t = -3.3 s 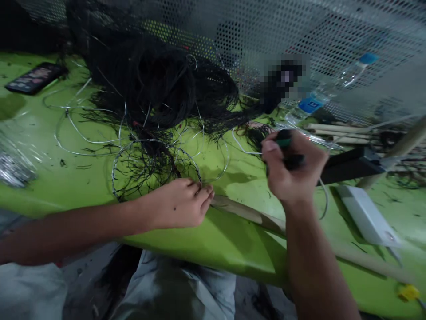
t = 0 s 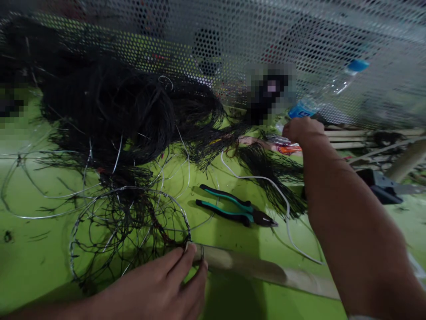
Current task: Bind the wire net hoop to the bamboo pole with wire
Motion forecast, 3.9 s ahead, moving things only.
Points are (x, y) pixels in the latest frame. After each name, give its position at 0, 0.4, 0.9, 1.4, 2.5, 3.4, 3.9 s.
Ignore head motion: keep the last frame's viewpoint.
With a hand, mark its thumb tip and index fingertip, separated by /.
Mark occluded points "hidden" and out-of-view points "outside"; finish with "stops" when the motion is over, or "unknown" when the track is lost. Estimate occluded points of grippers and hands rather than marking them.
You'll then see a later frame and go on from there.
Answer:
bamboo pole: (298, 279) (296, 284) (319, 310) outside outside (343, 312) outside
wire hoop with black net: (130, 238) (129, 237) (129, 233) (118, 227) (100, 272) (114, 277) outside
short piece of binding wire: hidden hidden (293, 99) hidden hidden (223, 273) (225, 272)
left hand: (199, 292)/(204, 277) (200, 294)/(203, 275) (193, 277)/(203, 266) (197, 268)/(204, 248) (201, 292)/(200, 269) (221, 292)/(218, 263) (209, 230)/(210, 241)
right hand: (285, 126)/(293, 130) (279, 133)/(288, 127) (284, 102)/(288, 107) unknown

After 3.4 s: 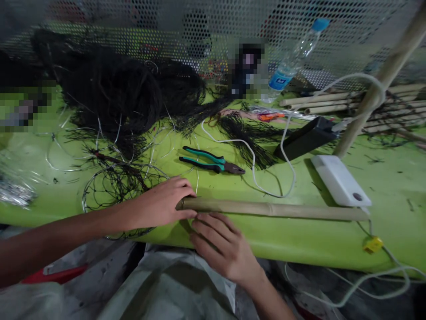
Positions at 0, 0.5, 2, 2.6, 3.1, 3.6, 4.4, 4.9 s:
green and black pliers: (214, 164) (214, 164) (214, 164) (214, 164) (214, 164) (214, 164) (209, 160) (87, 121)
bamboo pole: (274, 211) (274, 214) (278, 220) (273, 213) (271, 209) (270, 208) (269, 213) (260, 212)
wire hoop with black net: (123, 193) (129, 208) (137, 212) (126, 191) (128, 184) (129, 185) (128, 186) (138, 182)
short piece of binding wire: (197, 197) (199, 198) hidden (205, 186) (205, 176) (206, 174) (202, 189) (192, 168)
left hand: (195, 209)/(196, 196) (190, 176)/(192, 185) (208, 183)/(198, 198) (197, 209)/(196, 197) (197, 205)/(193, 203) (200, 206)/(200, 198) (203, 206)/(201, 196) (203, 205)/(202, 193)
right hand: (197, 241)/(194, 237) (202, 232)/(196, 231) (195, 206)/(194, 206) (195, 199)/(195, 199) (195, 197)/(193, 197) (198, 190)/(195, 191) (205, 169)/(206, 153) (87, 139)/(101, 117)

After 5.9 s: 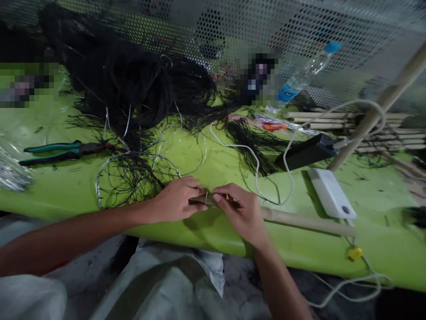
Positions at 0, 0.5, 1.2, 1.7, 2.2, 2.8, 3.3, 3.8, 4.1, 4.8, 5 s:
bamboo pole: (274, 216) (273, 217) (280, 219) (274, 213) (293, 222) (294, 228) (276, 217) (282, 217) (282, 215) stops
wire hoop with black net: (136, 180) (137, 180) (137, 175) (112, 173) (79, 170) (111, 168) (131, 173) (139, 171) (144, 171) stops
left hand: (206, 206)/(203, 200) (204, 204)/(204, 199) (205, 207)/(207, 196) (210, 203)/(210, 194) (208, 200)/(212, 194) (209, 204)/(209, 193) (204, 199)/(206, 190) (205, 200)/(208, 191) (209, 197)/(208, 197) (209, 193)/(203, 195) (208, 194)/(203, 196)
right hand: (213, 195)/(210, 193) (211, 221)/(202, 218) (203, 229)/(201, 219) (239, 189)/(231, 193) (196, 194)/(199, 221) (199, 186)/(195, 186) (199, 179)/(199, 179) (203, 182)/(204, 183) (206, 183)/(204, 183) (208, 187)/(202, 187) (208, 188)/(202, 187)

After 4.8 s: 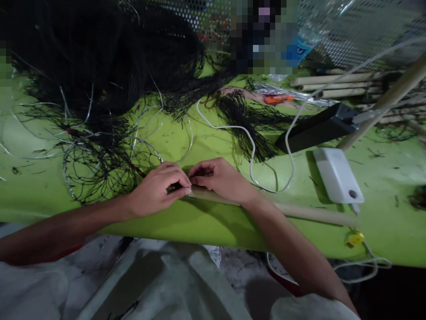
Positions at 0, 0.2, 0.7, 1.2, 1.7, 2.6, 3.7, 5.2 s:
bamboo pole: (276, 209) (275, 209) (277, 210) (280, 211) (277, 210) (280, 209) (277, 205) (249, 195)
wire hoop with black net: (111, 169) (110, 169) (109, 168) (111, 169) (107, 171) (103, 163) (111, 163) (116, 161)
short piece of binding wire: (191, 188) (190, 189) (188, 185) (190, 187) (190, 186) (192, 179) (190, 182) (193, 177)
left hand: (192, 188)/(187, 190) (192, 189)/(186, 191) (189, 196)/(191, 183) (190, 195)/(189, 185) (189, 195)/(191, 186) (185, 203)/(191, 208) (194, 175)/(191, 177) (193, 184)/(194, 178)
right hand: (193, 180)/(188, 179) (193, 180)/(188, 180) (194, 177)/(189, 177) (191, 176)/(190, 178) (193, 175)/(190, 179) (192, 169)/(192, 173) (197, 175)/(193, 178) (200, 175)/(195, 176)

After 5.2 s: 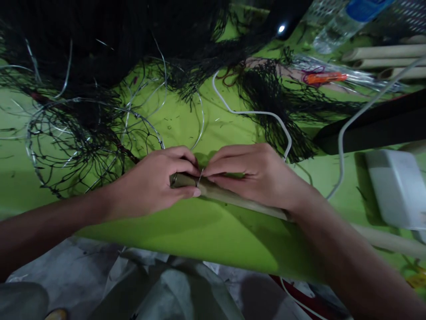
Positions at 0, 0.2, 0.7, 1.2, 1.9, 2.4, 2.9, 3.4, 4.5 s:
bamboo pole: (283, 214) (279, 214) (294, 222) (289, 216) (296, 222) (295, 219) (301, 225) (301, 232) (305, 262)
wire hoop with black net: (90, 149) (89, 150) (93, 148) (94, 149) (85, 148) (89, 156) (84, 164) (86, 167) (94, 164)
short piece of binding wire: (200, 178) (199, 176) (197, 179) (198, 179) (195, 185) (193, 188) (196, 196) stops
left hand: (199, 187)/(201, 178) (199, 187)/(202, 182) (201, 189)/(205, 186) (201, 187)/(196, 176) (188, 192)/(186, 184) (185, 191)/(184, 185) (188, 192)/(186, 190) (188, 195)/(184, 194) (192, 201)/(194, 189)
right hand: (210, 177)/(203, 177) (211, 177)/(203, 173) (211, 174)/(203, 171) (205, 175)/(200, 172) (205, 180)/(198, 179) (201, 186)/(204, 183) (208, 191)/(208, 187) (204, 195)/(207, 193) (206, 203)/(203, 197)

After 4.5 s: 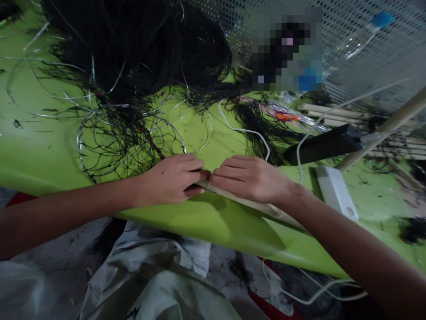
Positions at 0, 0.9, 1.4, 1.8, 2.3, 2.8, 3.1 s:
bamboo pole: (283, 216) (274, 204) (271, 203) (269, 203) (318, 212) (330, 219) (340, 225)
wire hoop with black net: (130, 147) (135, 143) (135, 143) (136, 142) (140, 145) (138, 144) (132, 141)
left hand: (204, 186)/(204, 178) (211, 185)/(206, 183) (211, 185)/(205, 184) (212, 184)/(204, 186) (209, 180)/(211, 185) (209, 184)/(211, 187) (209, 184)/(210, 185)

